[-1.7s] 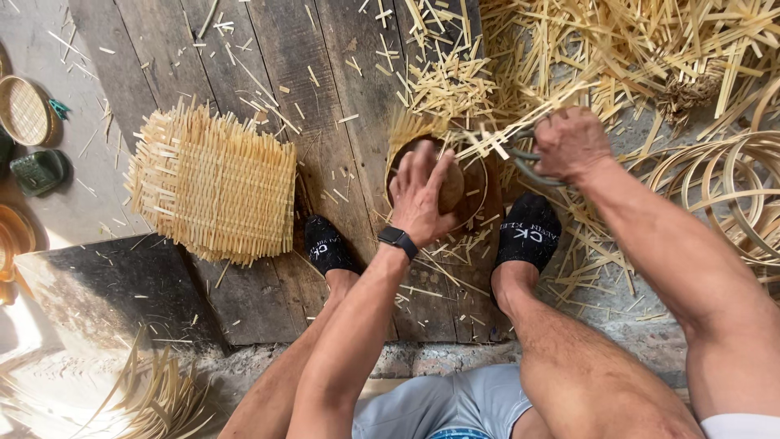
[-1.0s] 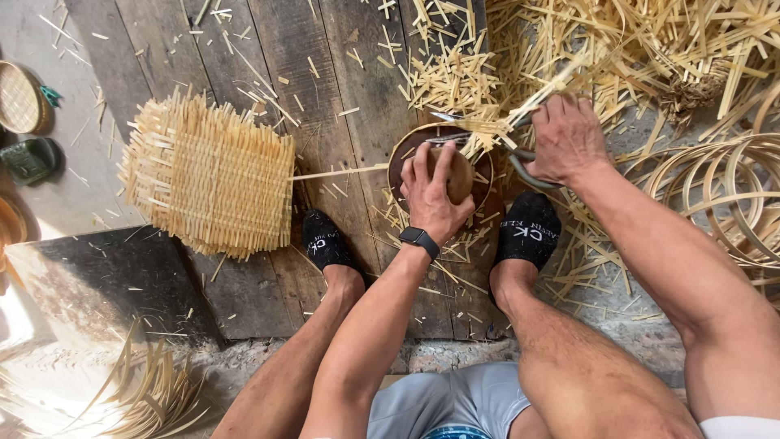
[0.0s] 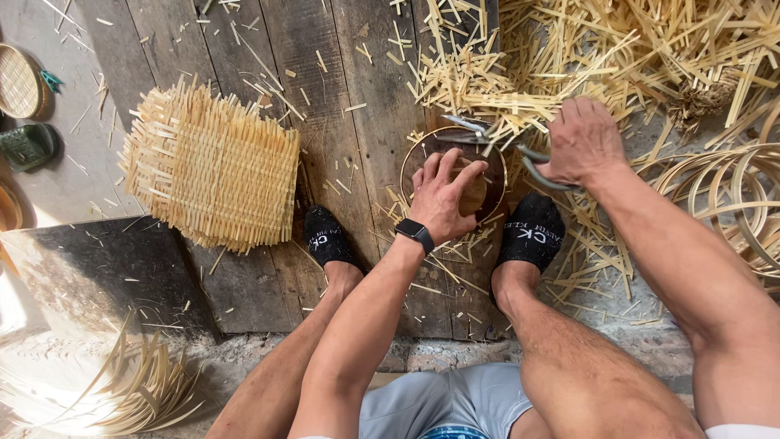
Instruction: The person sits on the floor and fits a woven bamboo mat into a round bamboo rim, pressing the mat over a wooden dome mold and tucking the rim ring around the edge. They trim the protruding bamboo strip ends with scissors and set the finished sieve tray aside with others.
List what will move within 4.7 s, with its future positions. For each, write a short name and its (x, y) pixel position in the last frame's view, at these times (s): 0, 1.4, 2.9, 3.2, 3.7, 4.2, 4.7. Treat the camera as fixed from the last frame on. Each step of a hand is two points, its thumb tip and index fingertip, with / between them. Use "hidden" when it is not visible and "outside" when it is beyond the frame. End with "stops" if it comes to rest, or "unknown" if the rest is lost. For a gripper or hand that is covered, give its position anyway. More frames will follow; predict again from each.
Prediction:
large metal scissors: (507, 143) (607, 86) stops
round wooden dome mold: (455, 180) (455, 183) (453, 161) (451, 159) (471, 169) (539, 154) (565, 153)
round woven bamboo sieve tray: (453, 179) (454, 181) (452, 163) (450, 161) (455, 156) (402, 167) (368, 91)
left hand: (469, 221)/(483, 165) (430, 135)/(416, 128) (431, 201)/(433, 198) (425, 197)/(425, 188) (445, 164)/(438, 139) (344, 147)/(359, 171) (341, 133)/(339, 127)
right hand: (535, 149)/(573, 137) (527, 158)/(536, 147) (495, 188)/(495, 189) (494, 183)/(503, 174) (457, 193)/(490, 157) (571, 171)/(536, 150) (604, 170)/(574, 150)

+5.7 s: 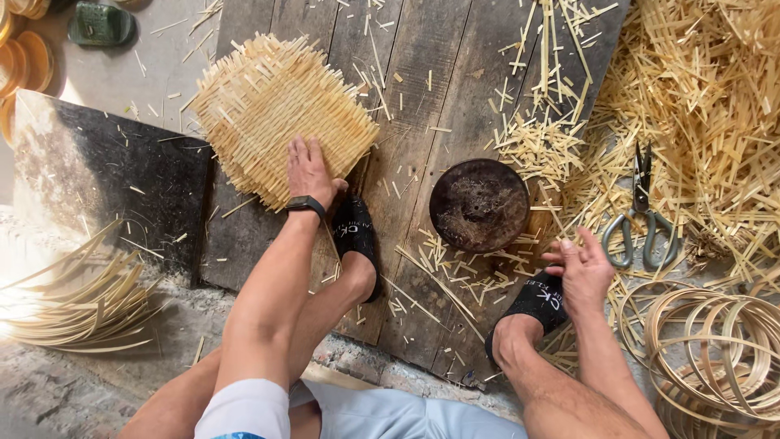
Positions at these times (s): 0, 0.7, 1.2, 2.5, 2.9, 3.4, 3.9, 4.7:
square woven bamboo mat: (292, 119) (357, 86) (483, 210) (493, 216) stops
bamboo rim ring: hidden hidden hidden (743, 383) (618, 292) (573, 245) (532, 228) (483, 207)
left hand: (343, 185)/(310, 136) (364, 167)/(377, 139) (440, 219)/(425, 188) (463, 184)/(458, 169) (519, 178)/(535, 193) (496, 159)/(486, 183) (459, 146)/(461, 167) (437, 189)/(432, 185)
right hand: (562, 242)/(568, 234) (550, 243)/(543, 243) (519, 227)/(524, 222) outside (752, 243)/(708, 228) (724, 214)/(662, 238) (637, 209)/(613, 223) (535, 210)/(541, 205)

